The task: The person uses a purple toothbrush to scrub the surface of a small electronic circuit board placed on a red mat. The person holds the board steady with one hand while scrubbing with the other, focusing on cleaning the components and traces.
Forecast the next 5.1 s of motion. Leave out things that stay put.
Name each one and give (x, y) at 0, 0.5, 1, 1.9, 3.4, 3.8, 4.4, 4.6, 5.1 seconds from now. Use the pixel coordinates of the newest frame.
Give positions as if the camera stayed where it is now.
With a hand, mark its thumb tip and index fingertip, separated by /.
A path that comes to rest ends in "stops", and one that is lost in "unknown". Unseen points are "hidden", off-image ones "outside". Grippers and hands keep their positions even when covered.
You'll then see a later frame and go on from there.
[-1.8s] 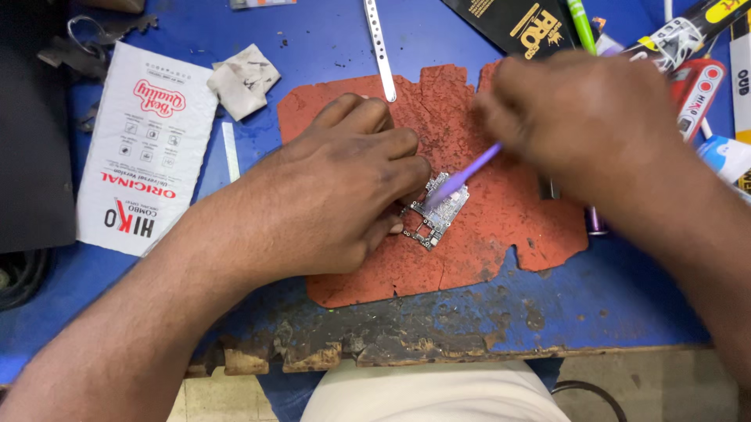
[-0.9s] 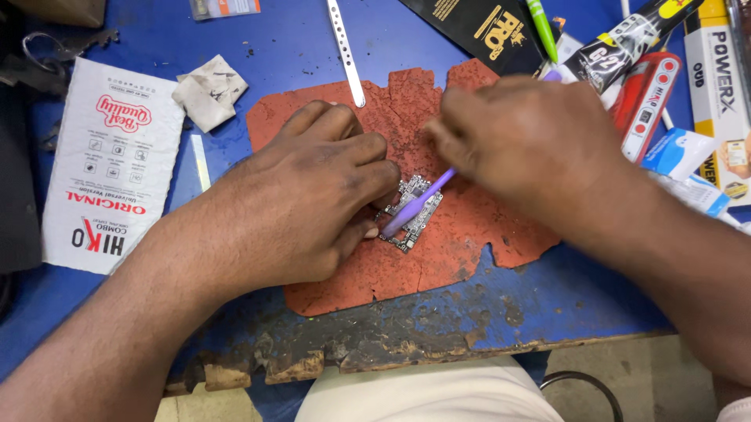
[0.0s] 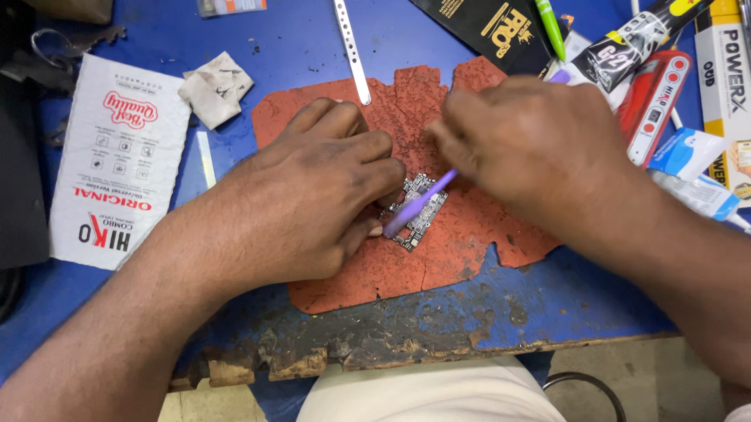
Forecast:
purple toothbrush: (458, 171) (489, 134) (463, 169) (479, 146) (488, 149) (483, 142) (482, 135) (473, 139) (458, 158)
right hand: (436, 131)/(472, 127) (463, 92)/(508, 92) (442, 136)/(475, 127) (460, 104)/(493, 103) (466, 115)/(498, 104) (463, 103)/(507, 101) (455, 91)/(495, 92) (445, 103)/(477, 93) (440, 118)/(474, 108)

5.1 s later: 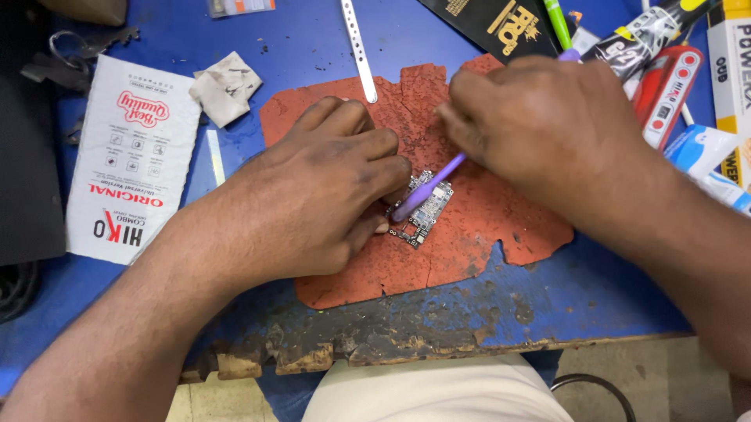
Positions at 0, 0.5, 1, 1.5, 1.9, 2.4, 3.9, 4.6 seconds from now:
purple toothbrush: (465, 156) (484, 139) (491, 139) (464, 182) (472, 178) (494, 145) (493, 126) (475, 146)
right hand: (447, 116)/(482, 106) (465, 99)/(501, 94) (467, 98)/(499, 92) (445, 157)/(474, 141) (451, 145)/(489, 132) (471, 105)/(505, 97) (467, 85)/(517, 86) (453, 102)/(490, 94)

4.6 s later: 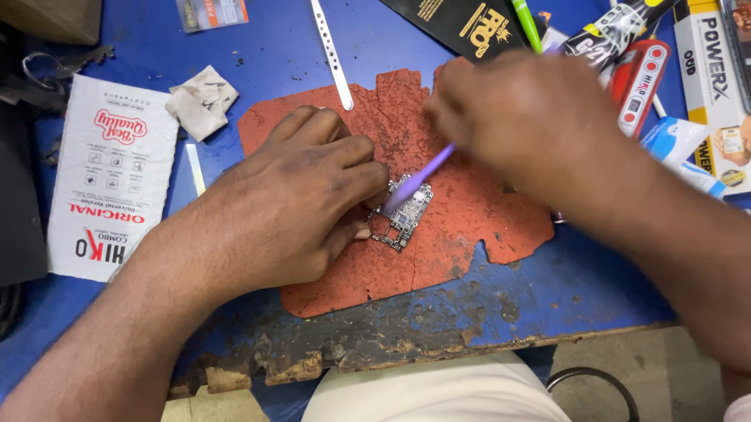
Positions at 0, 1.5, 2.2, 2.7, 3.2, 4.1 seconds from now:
purple toothbrush: (453, 149) (464, 132) (458, 148) (465, 143) (451, 173) (478, 137)
right hand: (429, 107)/(465, 98) (437, 92)/(477, 92) (438, 114)/(473, 104) (444, 108)/(467, 95) (429, 140)/(459, 128) (452, 98)/(498, 93)

